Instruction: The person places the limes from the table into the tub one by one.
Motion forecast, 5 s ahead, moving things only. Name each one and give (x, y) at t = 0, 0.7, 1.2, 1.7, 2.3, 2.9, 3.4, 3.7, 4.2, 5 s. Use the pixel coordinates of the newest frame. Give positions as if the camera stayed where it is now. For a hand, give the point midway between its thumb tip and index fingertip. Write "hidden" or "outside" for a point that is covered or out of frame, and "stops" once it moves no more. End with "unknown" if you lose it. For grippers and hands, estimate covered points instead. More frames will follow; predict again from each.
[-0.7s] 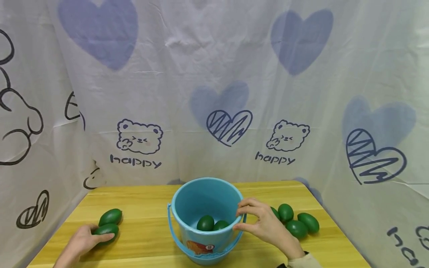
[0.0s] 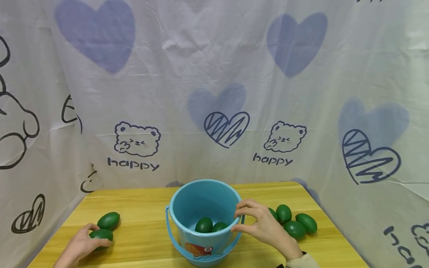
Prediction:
green lime: (102, 237) (107, 230) (113, 225) (122, 216) (140, 204) (155, 194) (164, 194) (170, 193) (180, 196) (187, 205)
left hand: (110, 230) (119, 225) (125, 221) (136, 209) (151, 196) (164, 188) (169, 189) (177, 188) (185, 192) (189, 194)

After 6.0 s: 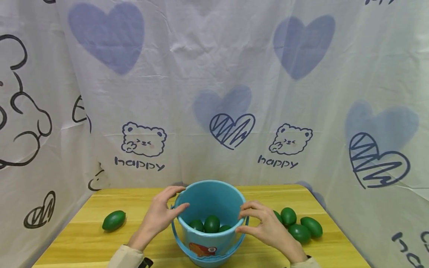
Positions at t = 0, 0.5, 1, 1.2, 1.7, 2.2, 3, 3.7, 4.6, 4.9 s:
green lime: (114, 220) (114, 220) (114, 220) (114, 220) (114, 220) (114, 220) (114, 220) (118, 219) (119, 211) (121, 206)
left hand: (187, 193) (180, 192) (169, 193) (163, 193) (152, 199) (143, 201) (120, 206) (124, 211) (128, 205) (130, 199)

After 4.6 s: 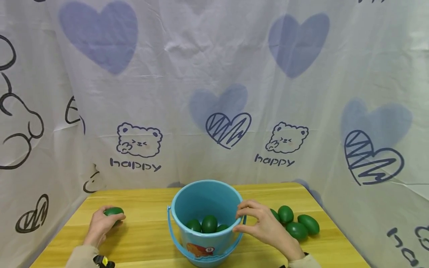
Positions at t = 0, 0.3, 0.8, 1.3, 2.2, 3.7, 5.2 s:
green lime: (113, 214) (115, 208) (124, 201) (142, 197) (159, 194) (185, 199) (210, 225)
left hand: (124, 207) (126, 201) (136, 194) (151, 189) (168, 188) (190, 194) (187, 194)

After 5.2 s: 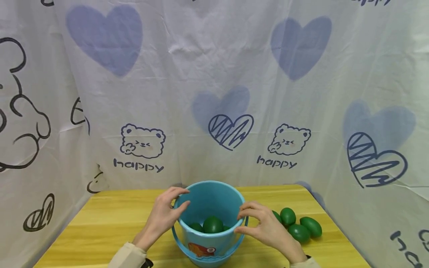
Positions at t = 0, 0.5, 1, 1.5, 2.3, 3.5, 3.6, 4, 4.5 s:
left hand: (190, 195) (189, 197) (189, 200) (192, 214) (192, 225) stops
right hand: (234, 221) (235, 221) (242, 207) (255, 200) (282, 200) (302, 212) stops

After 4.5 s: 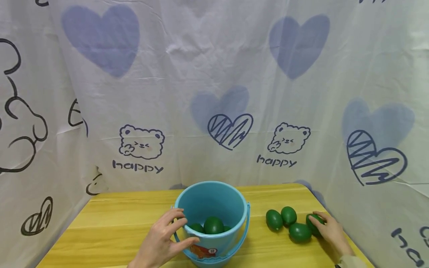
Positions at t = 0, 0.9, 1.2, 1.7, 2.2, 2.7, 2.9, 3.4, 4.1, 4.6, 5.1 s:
green lime: (316, 225) (318, 209) (311, 203) (291, 197) (273, 198) (263, 192) (260, 190) (248, 192) (234, 194) stops
right hand: (305, 209) (306, 200) (298, 194) (278, 191) (260, 192) (251, 186) (247, 186) (238, 188) (224, 191) stops

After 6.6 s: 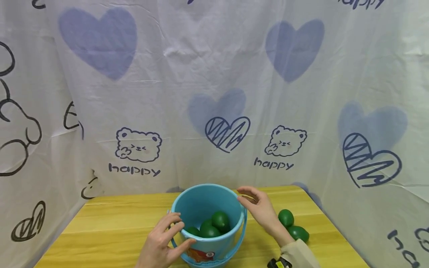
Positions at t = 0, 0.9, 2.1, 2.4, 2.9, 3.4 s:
right hand: (235, 190) (274, 199) (292, 221) (290, 223) (288, 228) (292, 224)

